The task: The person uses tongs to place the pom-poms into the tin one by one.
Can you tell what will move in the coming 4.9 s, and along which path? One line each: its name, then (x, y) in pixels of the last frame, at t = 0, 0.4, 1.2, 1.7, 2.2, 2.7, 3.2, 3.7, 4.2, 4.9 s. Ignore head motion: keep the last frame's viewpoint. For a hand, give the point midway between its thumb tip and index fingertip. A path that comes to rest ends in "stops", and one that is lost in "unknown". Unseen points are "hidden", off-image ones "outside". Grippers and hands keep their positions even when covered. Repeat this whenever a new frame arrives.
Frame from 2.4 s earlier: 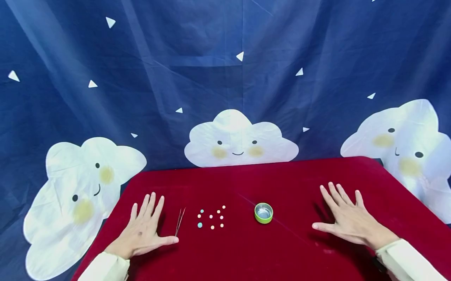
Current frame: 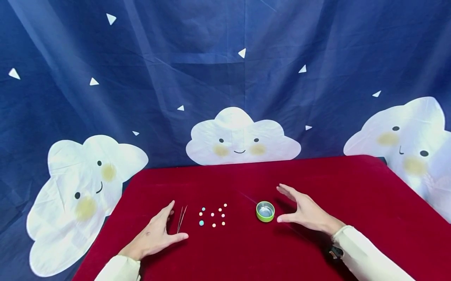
left hand: (179, 218) (180, 218) (179, 218) (180, 223) (180, 224) (176, 224) (169, 224) (173, 223) (175, 218) (179, 216)
right hand: (278, 202) (274, 202) (271, 206) (266, 210) stops

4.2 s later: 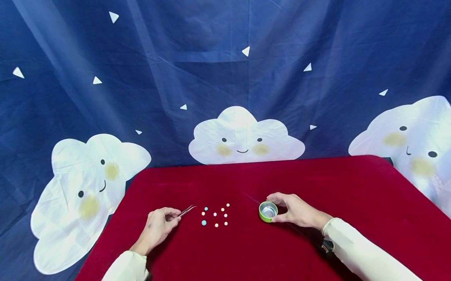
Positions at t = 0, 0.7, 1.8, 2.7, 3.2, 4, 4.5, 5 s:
metal tweezers: (182, 214) (186, 212) (188, 214) (190, 213) (190, 213) (190, 212) (194, 210) (200, 209)
small light blue pom-pom: (206, 208) (206, 208) (206, 208) (206, 208) (206, 208) (207, 207) (211, 206) (217, 205)
left hand: (178, 218) (182, 216) (185, 217) (188, 217) (187, 216) (187, 215) (191, 214) (197, 212)

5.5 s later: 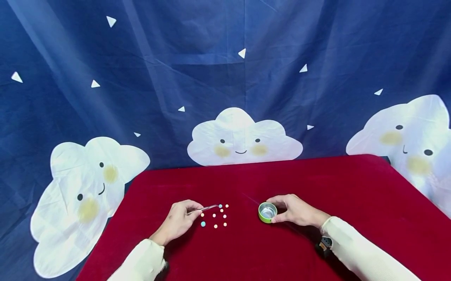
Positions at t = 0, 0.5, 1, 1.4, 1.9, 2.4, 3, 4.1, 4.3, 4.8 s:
metal tweezers: (203, 209) (209, 210) (214, 209) (219, 208) (225, 206) (232, 205) (241, 207) (244, 210) (244, 210) (240, 210)
small light blue pom-pom: (220, 206) (226, 207) (232, 206) (236, 205) (242, 204) (250, 204) (257, 206) (261, 210) hidden hidden
left hand: (200, 213) (206, 213) (212, 212) (216, 211) (222, 210) (230, 210) (237, 210) (241, 214) (240, 213) (237, 213)

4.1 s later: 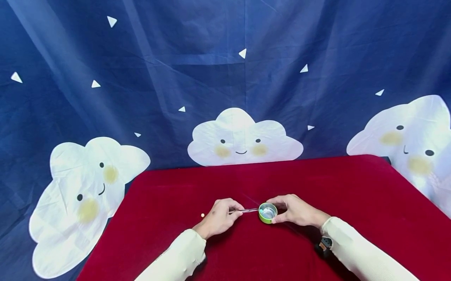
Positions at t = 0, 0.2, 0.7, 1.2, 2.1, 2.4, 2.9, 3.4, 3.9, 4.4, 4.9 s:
metal tweezers: (245, 211) (244, 211) (241, 210) (237, 211) (226, 209) (220, 210) (208, 211) (203, 211) (195, 213) (189, 216) (186, 219)
left hand: (241, 214) (241, 214) (238, 214) (234, 215) (223, 213) (216, 214) (205, 215) (200, 215) (192, 218) (186, 221) (183, 223)

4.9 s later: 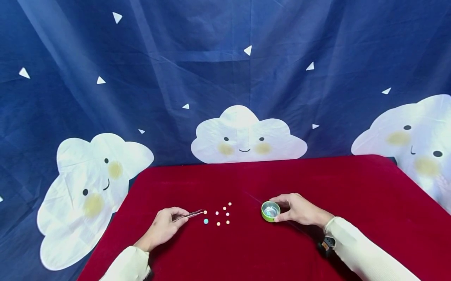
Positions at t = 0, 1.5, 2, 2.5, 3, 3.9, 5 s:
metal tweezers: (189, 215) (189, 213) (192, 210) (194, 209) (198, 208) (211, 205) (221, 205)
small cream pom-pom: (205, 212) (205, 210) (208, 208) (210, 207) (215, 206) (228, 203) (238, 203)
left hand: (186, 220) (186, 217) (189, 214) (191, 213) (196, 212) (208, 209) (218, 208)

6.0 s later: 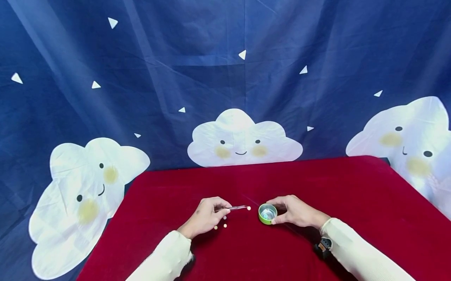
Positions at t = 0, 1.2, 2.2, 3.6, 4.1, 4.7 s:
metal tweezers: (231, 208) (244, 209) (241, 210) (226, 209) (220, 209) (212, 209)
small cream pom-pom: (249, 208) (261, 210) hidden hidden hidden hidden
left hand: (229, 212) (241, 213) (238, 214) (224, 213) (217, 214) (209, 214)

